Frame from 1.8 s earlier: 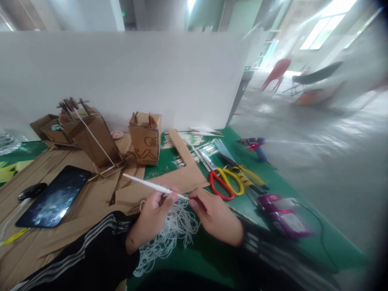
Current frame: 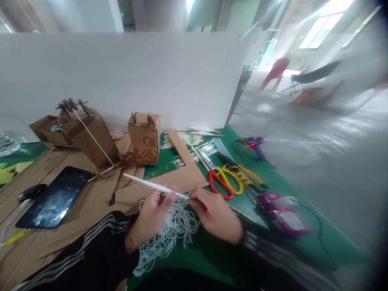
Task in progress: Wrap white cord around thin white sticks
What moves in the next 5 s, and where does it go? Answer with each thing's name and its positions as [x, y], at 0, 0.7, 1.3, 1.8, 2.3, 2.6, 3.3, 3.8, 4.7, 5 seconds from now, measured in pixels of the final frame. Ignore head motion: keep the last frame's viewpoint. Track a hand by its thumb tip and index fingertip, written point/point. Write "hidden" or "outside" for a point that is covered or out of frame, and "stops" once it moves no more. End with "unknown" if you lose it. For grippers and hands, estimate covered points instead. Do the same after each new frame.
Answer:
thin stick wrapped in white cord: [156, 186] [156, 185] [155, 186] [155, 184] [154, 184] [154, 182] [143, 176] [144, 182] [143, 184] [145, 182]
loose pile of white cord: [167, 231] [167, 231] [167, 231] [166, 232] [166, 232] [166, 232] [159, 234] [157, 235] [160, 233] [161, 232]
left hand: [174, 192]/[175, 190] [173, 191]/[174, 189] [173, 191]/[174, 189] [174, 192]/[174, 189] [173, 191]/[174, 188] [173, 191]/[173, 188] [163, 185]/[163, 181] [157, 184]/[161, 179] [162, 189]/[165, 190] [160, 187]/[168, 192]
right hand: [191, 200]/[191, 205] [190, 199]/[188, 200] [190, 199]/[187, 197] [190, 199]/[187, 204] [188, 200]/[186, 201] [186, 200]/[184, 203] [175, 191]/[174, 197] [173, 195]/[172, 199] [181, 189]/[176, 186] [181, 191]/[179, 192]

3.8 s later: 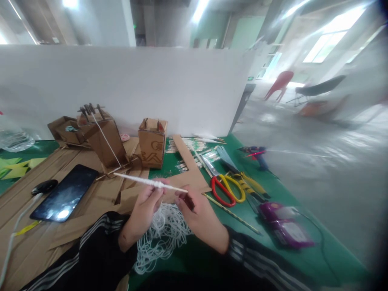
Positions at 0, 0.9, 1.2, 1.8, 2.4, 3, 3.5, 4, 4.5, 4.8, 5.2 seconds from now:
thin stick wrapped in white cord: [151, 183] [150, 185] [152, 183] [155, 178] [159, 179] [154, 181] [154, 181] [153, 183] [149, 187] [152, 182] [151, 184]
left hand: [163, 186]/[167, 181] [168, 191]/[169, 192] [165, 189]/[172, 194] [169, 191]/[169, 201] [166, 195]/[163, 209] [166, 195]/[165, 209] [167, 193]/[170, 203] [170, 196]/[173, 206] stops
right hand: [178, 197]/[177, 201] [186, 192]/[180, 189] [186, 194]/[183, 195] [186, 194]/[182, 196] [185, 195]/[184, 198] [184, 196]/[183, 200] [182, 198]/[181, 207] [184, 199]/[182, 205] [184, 199]/[182, 202] [183, 200]/[181, 202] [180, 202]/[181, 205]

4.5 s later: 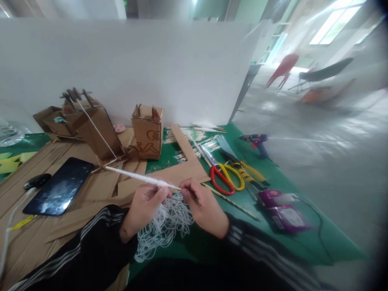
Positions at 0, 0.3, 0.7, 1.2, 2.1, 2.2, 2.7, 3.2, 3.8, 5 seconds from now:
thin stick wrapped in white cord: [145, 179] [148, 174] [147, 176] [150, 171] [151, 174] [150, 174] [150, 176] [148, 179] [147, 177] [146, 183]
left hand: [166, 187]/[170, 197] [165, 185]/[170, 194] [166, 187]/[171, 195] [168, 183]/[169, 174] [170, 186]/[171, 181] [171, 186]/[172, 181] [171, 186]/[171, 180] [170, 185]/[170, 181] [171, 186]/[171, 182] [171, 186]/[172, 184]

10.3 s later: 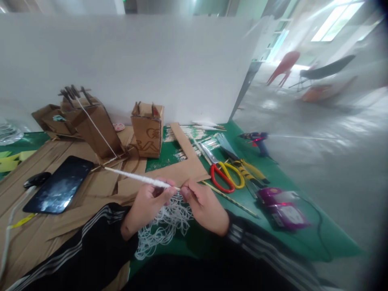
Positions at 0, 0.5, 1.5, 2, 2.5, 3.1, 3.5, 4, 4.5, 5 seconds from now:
right hand: [182, 189]/[183, 197] [183, 189]/[182, 193] [183, 188]/[184, 196] [183, 188]/[183, 191] [185, 187]/[185, 196] [186, 186]/[186, 195] [185, 186]/[184, 189] [186, 186]/[186, 196] [185, 186]/[184, 190] [186, 184]/[186, 192]

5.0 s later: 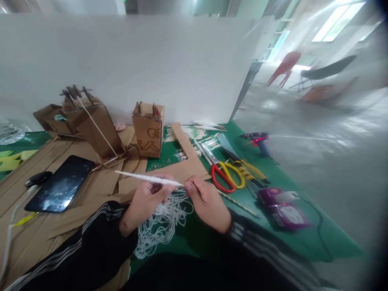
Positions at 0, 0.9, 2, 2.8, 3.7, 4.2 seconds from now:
left hand: [173, 184]/[172, 181] [173, 184]/[172, 180] [170, 181]/[169, 177] [168, 180]/[168, 176] [168, 180]/[167, 175] [166, 178]/[165, 174]

